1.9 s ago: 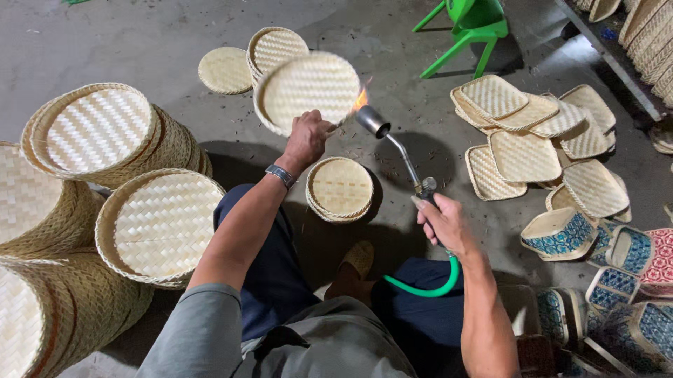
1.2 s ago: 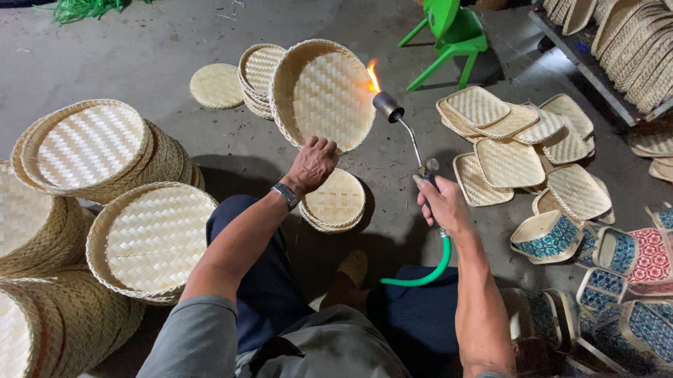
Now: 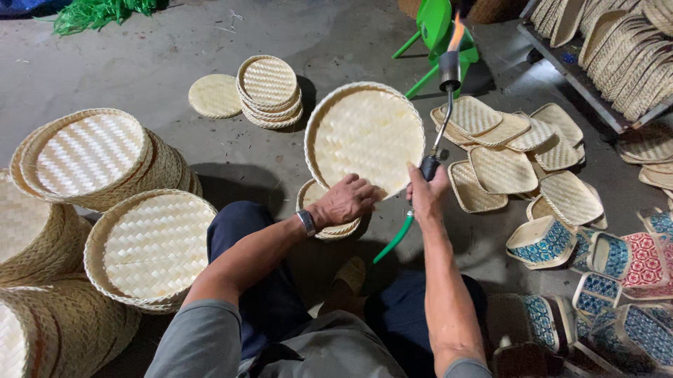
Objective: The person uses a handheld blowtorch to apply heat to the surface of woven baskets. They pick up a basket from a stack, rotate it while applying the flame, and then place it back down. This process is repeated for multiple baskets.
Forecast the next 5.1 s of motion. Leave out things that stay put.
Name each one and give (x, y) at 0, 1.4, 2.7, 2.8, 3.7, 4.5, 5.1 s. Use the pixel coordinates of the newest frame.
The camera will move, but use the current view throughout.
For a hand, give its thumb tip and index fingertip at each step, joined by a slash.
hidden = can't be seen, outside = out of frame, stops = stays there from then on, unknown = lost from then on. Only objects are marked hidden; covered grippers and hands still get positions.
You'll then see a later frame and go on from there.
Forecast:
blowtorch with green hose: (445, 121) (361, 192) (390, 171) (400, 161) (406, 156) (396, 145) (386, 180)
large round woven basket: (365, 142) (297, 82) (303, 87) (303, 87) (313, 113) (340, 127) (321, 99)
left hand: (372, 211)/(374, 200) (255, 105)/(259, 98) (251, 103)/(259, 98) (252, 104)/(259, 98) (265, 104)/(270, 102) (291, 115)/(296, 116) (268, 108)/(273, 105)
right hand: (408, 165)/(419, 172) (380, 224)/(384, 233) (399, 197)/(403, 209) (404, 192)/(408, 205) (411, 186)/(420, 206) (398, 176)/(404, 195) (396, 214)/(405, 229)

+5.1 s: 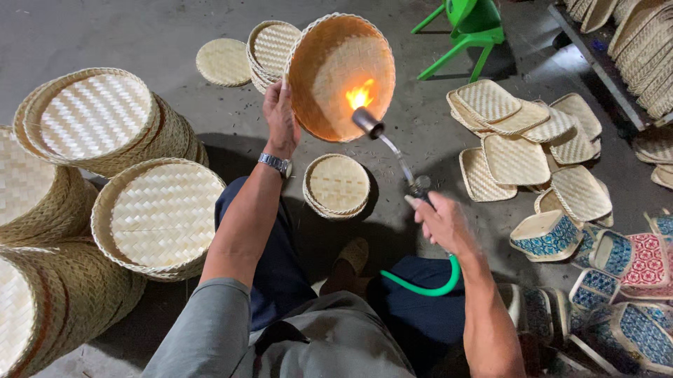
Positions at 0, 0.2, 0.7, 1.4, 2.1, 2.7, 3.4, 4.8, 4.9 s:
blowtorch with green hose: (404, 166) (411, 160) (427, 166) (437, 148) (434, 143) (434, 146) (417, 143) stops
large round woven basket: (340, 78) (344, 86) (341, 81) (305, 65) outside outside outside outside outside
left hand: (284, 85)/(289, 81) (291, 87)/(296, 85) (286, 83)/(291, 83) (246, 93)/(251, 87) outside outside (18, 205)/outside outside outside
right hand: (412, 202)/(420, 217) (414, 192)/(418, 207) (430, 201)/(434, 218) (437, 187)/(437, 201) (429, 168)/(430, 190) (428, 176)/(432, 195) (414, 173)/(422, 193) (416, 178)/(424, 199) (415, 180)/(422, 200)

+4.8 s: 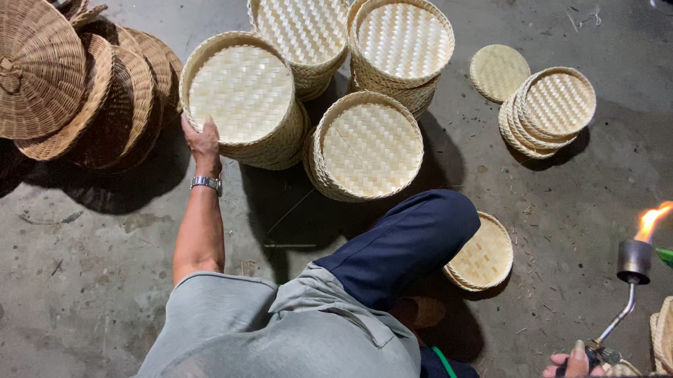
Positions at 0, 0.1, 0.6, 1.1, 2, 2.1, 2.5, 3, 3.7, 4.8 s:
blowtorch with green hose: (618, 318) (616, 316) (627, 307) (625, 312) (607, 286) (598, 279) (597, 294) (672, 346) outside outside
small round woven basket: (482, 250) (482, 250) (482, 250) (482, 250) (475, 220) (489, 213) (568, 211) (623, 222) (643, 239) (648, 229)
left hand: (209, 117)/(186, 110) (207, 118)/(185, 111) (381, 163)/(386, 146) (456, 215)/(452, 193) (452, 194)/(447, 194) (462, 189)/(455, 188) (525, 169)/(510, 166) (572, 153)/(586, 148) (598, 172)/(602, 169) (582, 168)/(602, 163)
right hand: (581, 338)/(561, 359) (577, 337)/(557, 357) (581, 336)/(575, 339) (580, 329)/(566, 337) (573, 306)/(558, 314) (567, 306)/(553, 317) (572, 324)/(555, 339) (623, 374)/outside (632, 374)/outside (657, 366)/(634, 376)

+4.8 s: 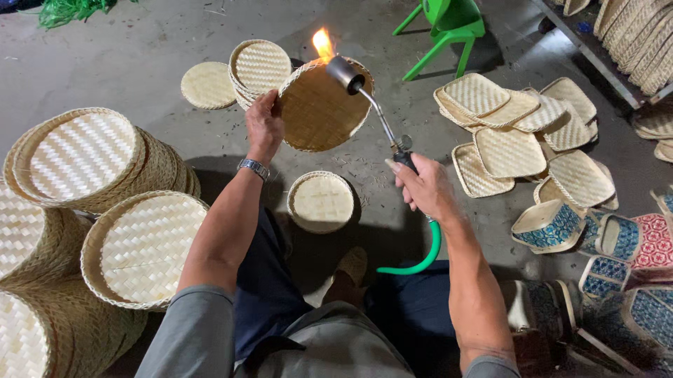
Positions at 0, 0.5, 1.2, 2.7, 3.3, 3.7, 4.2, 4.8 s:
blowtorch with green hose: (384, 122) (415, 137) (403, 161) (422, 114) (463, 111) (440, 123) (406, 151) (380, 166)
small round woven basket: (324, 104) (326, 93) (319, 75) (342, 84) (379, 133) (363, 165) (335, 126) (335, 110)
left hand: (278, 103)/(281, 91) (276, 102)/(274, 91) (271, 96)/(271, 89) (294, 111)/(297, 113) (318, 118)/(309, 103) (325, 125)/(333, 127) (301, 109)/(300, 105) (288, 101)/(292, 100)
right hand: (395, 163)/(401, 177) (414, 175)/(420, 191) (404, 198)/(411, 210) (399, 157)/(405, 166) (428, 153)/(440, 158) (429, 166)/(431, 170) (406, 191)/(405, 202) (389, 204)/(391, 214)

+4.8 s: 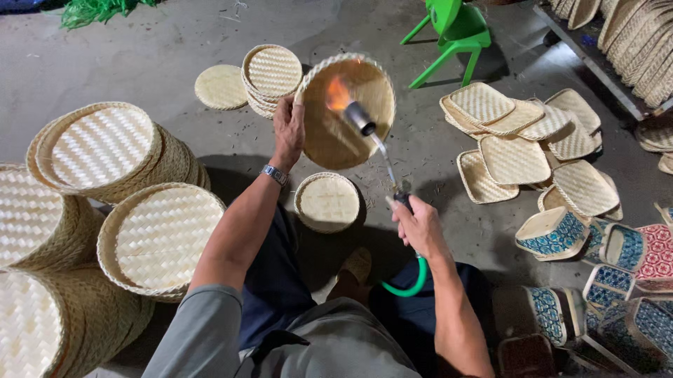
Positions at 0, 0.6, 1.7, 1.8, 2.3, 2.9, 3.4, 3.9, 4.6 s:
blowtorch with green hose: (387, 165) (376, 186) (413, 155) (416, 155) (418, 143) (456, 135) (438, 131) (396, 147) (389, 155)
small round woven basket: (344, 111) (304, 77) (317, 101) (320, 103) (329, 118) (345, 129) (364, 159) (345, 172) (342, 120)
left hand: (299, 101)/(302, 100) (255, 90)/(259, 88) (268, 92)/(270, 96) (270, 93)/(272, 98) (286, 99)/(286, 105) (295, 108)/(298, 103) (321, 115)/(312, 111) (372, 153)/(361, 147) (311, 99)/(319, 105)
right hand: (394, 202)/(396, 212) (384, 217)/(394, 228) (418, 191)/(424, 201) (418, 189)/(425, 202) (419, 177)/(425, 193) (439, 181)/(444, 190) (404, 177)/(416, 179) (378, 190)/(385, 190) (399, 194)/(399, 210)

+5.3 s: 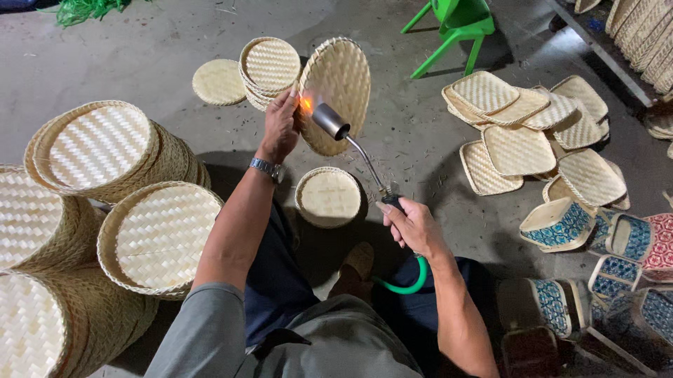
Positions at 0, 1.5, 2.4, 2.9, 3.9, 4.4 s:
blowtorch with green hose: (369, 165) (395, 155) (418, 164) (423, 168) (424, 158) (436, 151)
small round woven basket: (334, 97) (310, 72) (312, 78) (318, 91) (334, 106) (185, 105)
left hand: (294, 90)/(306, 86) (258, 85)/(259, 69) (250, 82)/(255, 66) (258, 83)/(256, 63) (278, 93)/(276, 72) (206, 115)/(179, 88)
right hand: (386, 204)/(391, 220) (402, 196)/(405, 211) (427, 206)/(430, 222) (437, 203)/(438, 221) (433, 200)/(436, 217) (439, 191)/(441, 207)

